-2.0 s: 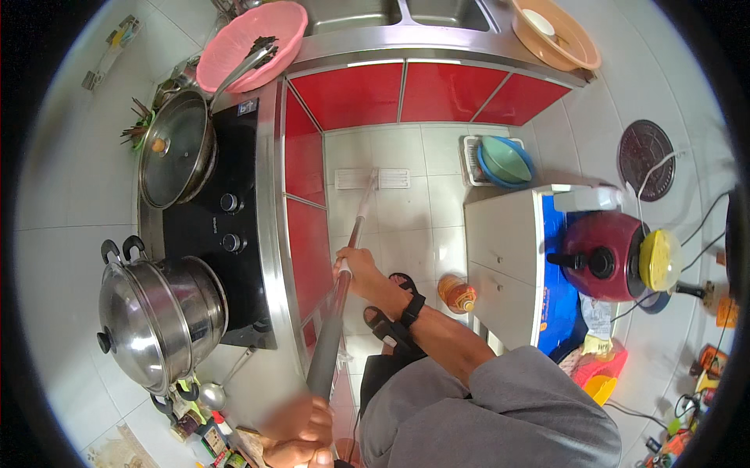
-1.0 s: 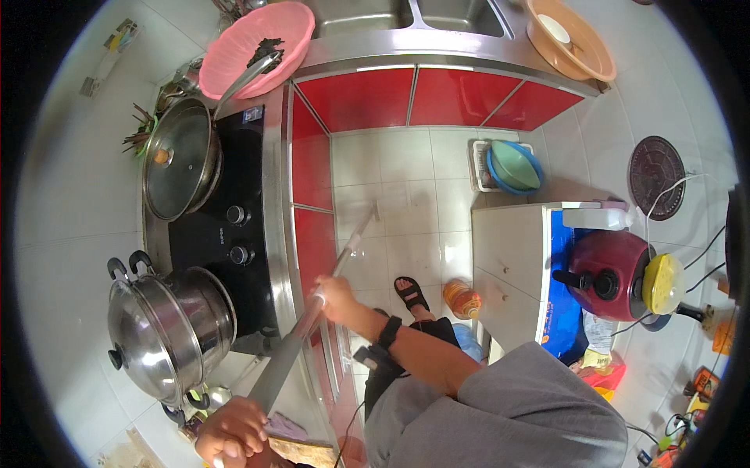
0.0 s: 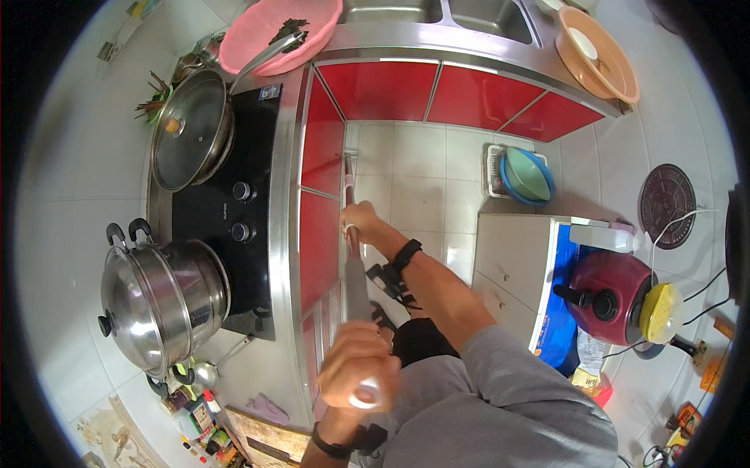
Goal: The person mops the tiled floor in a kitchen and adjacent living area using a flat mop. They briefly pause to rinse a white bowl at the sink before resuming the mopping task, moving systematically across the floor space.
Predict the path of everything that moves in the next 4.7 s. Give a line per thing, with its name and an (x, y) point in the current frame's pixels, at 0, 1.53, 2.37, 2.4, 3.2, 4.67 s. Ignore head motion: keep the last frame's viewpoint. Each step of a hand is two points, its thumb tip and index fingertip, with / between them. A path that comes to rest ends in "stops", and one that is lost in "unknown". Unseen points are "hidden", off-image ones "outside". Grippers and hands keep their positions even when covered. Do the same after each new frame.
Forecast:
flat mop with long handle: (349, 199) (343, 411) (351, 364) (349, 364) (356, 372) (353, 433)
left hand: (386, 354)/(380, 365) outside outside outside outside outside
right hand: (338, 215)/(343, 217) (323, 391)/(324, 392) (340, 337)/(341, 339) (339, 339)/(339, 341) (344, 340)/(346, 342) (350, 402)/(350, 401)

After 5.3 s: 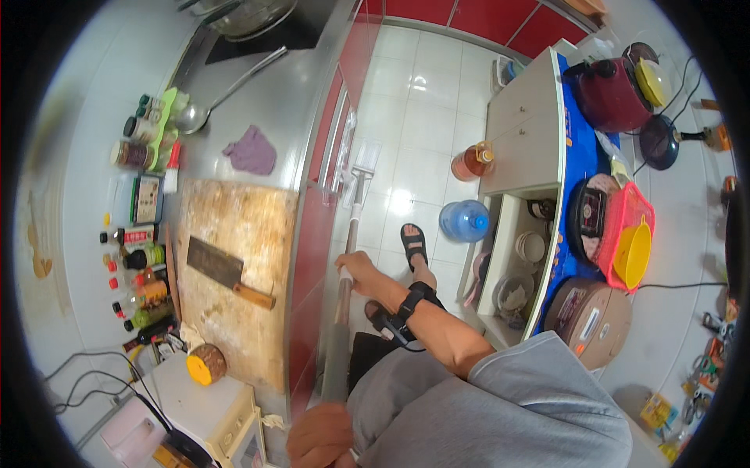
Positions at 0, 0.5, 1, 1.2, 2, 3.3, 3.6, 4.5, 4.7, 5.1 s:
flat mop with long handle: (352, 242) (322, 363) (352, 288) (370, 245) (347, 393) (391, 248) (394, 275) (424, 111) (431, 66) (431, 26)
left hand: (352, 446)/(345, 445) outside outside (364, 416)/(365, 425) outside outside/(390, 456) outside (418, 226)/(391, 242) (483, 67)/(454, 94) outside
right hand: (337, 261)/(339, 265) (312, 362)/(313, 363) (334, 304)/(336, 301) (361, 245)/(362, 249) (334, 374)/(334, 378) (351, 262)/(352, 264) (352, 289)/(354, 284) (389, 147)/(389, 150) (395, 114)/(397, 118) (395, 76)/(395, 79)

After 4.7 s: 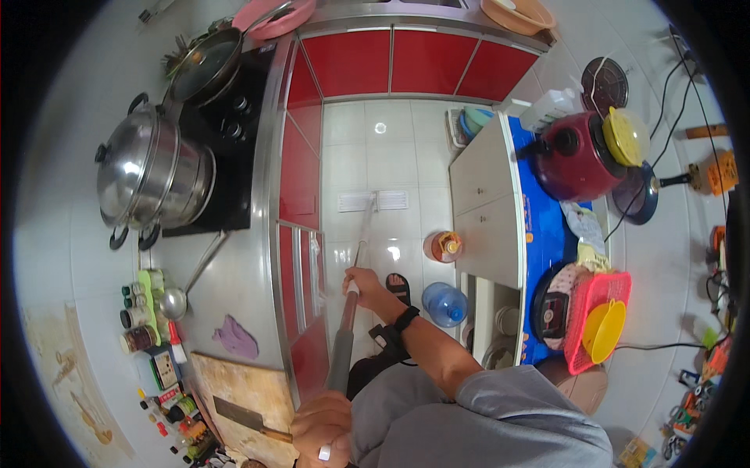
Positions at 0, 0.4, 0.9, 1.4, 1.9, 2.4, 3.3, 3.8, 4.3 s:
flat mop with long handle: (359, 259) (350, 194) (344, 121) (407, 43) (413, 49) (384, 104) (340, 47) (310, 110) (305, 135)
left hand: (359, 434)/(349, 429) (304, 332)/(302, 341) (250, 172)/(248, 198) (410, 22)/(406, 26) (414, 16)/(408, 25) (297, 15)/(287, 41) (324, 17)/(317, 35) (213, 40)/(210, 66) (148, 103)/(157, 132)
right hand: (347, 269)/(350, 274) (337, 225)/(339, 227) (343, 167)/(342, 170) (396, 87)/(397, 89) (397, 96)/(400, 99) (363, 163)/(366, 165) (340, 91)/(342, 93) (308, 177)/(307, 178) (307, 206)/(306, 210)

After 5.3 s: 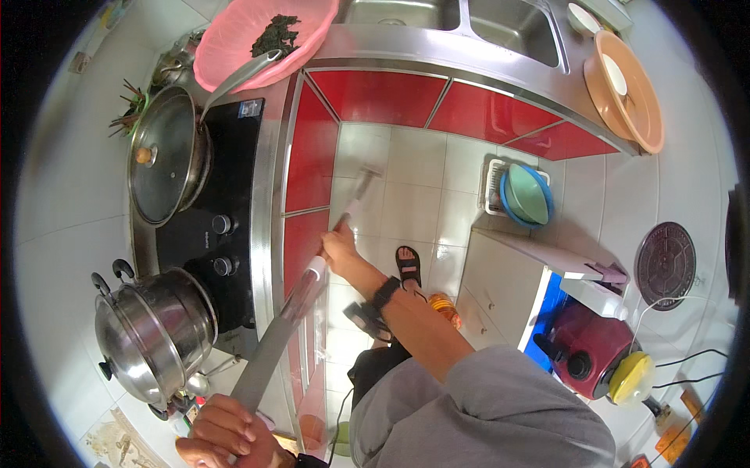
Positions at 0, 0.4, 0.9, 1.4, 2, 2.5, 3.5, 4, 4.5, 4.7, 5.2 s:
flat mop with long handle: (339, 226) (367, 271) (325, 224) (372, 259) (425, 278) (443, 298) (411, 389) (418, 398) (355, 434) (347, 435) (363, 341)
left hand: (205, 462)/(229, 453) outside outside/(276, 460) outside/(237, 464) outside outside outside outside outside outside outside
right hand: (324, 233)/(331, 224) (355, 258)/(360, 250) (312, 239)/(311, 228) (345, 248)/(355, 241) (392, 243)/(397, 242) (399, 254)/(399, 255) (370, 333)/(371, 333) (401, 347)/(401, 347) (332, 385)/(333, 388) (327, 385)/(328, 386) (365, 292)/(368, 296)

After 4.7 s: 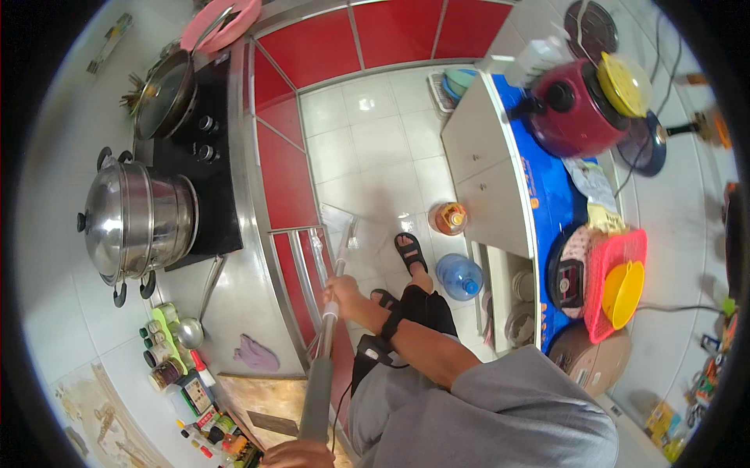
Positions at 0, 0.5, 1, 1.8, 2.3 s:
flat mop with long handle: (339, 270) (327, 147) (319, 256) (361, 384) (383, 304)
left hand: outside (356, 274)/(351, 279) (344, 437)/(344, 439) outside outside
right hand: (328, 279)/(329, 280) (340, 166)/(344, 169) (341, 256)/(343, 258) (360, 373)/(361, 374) (387, 280)/(389, 283)

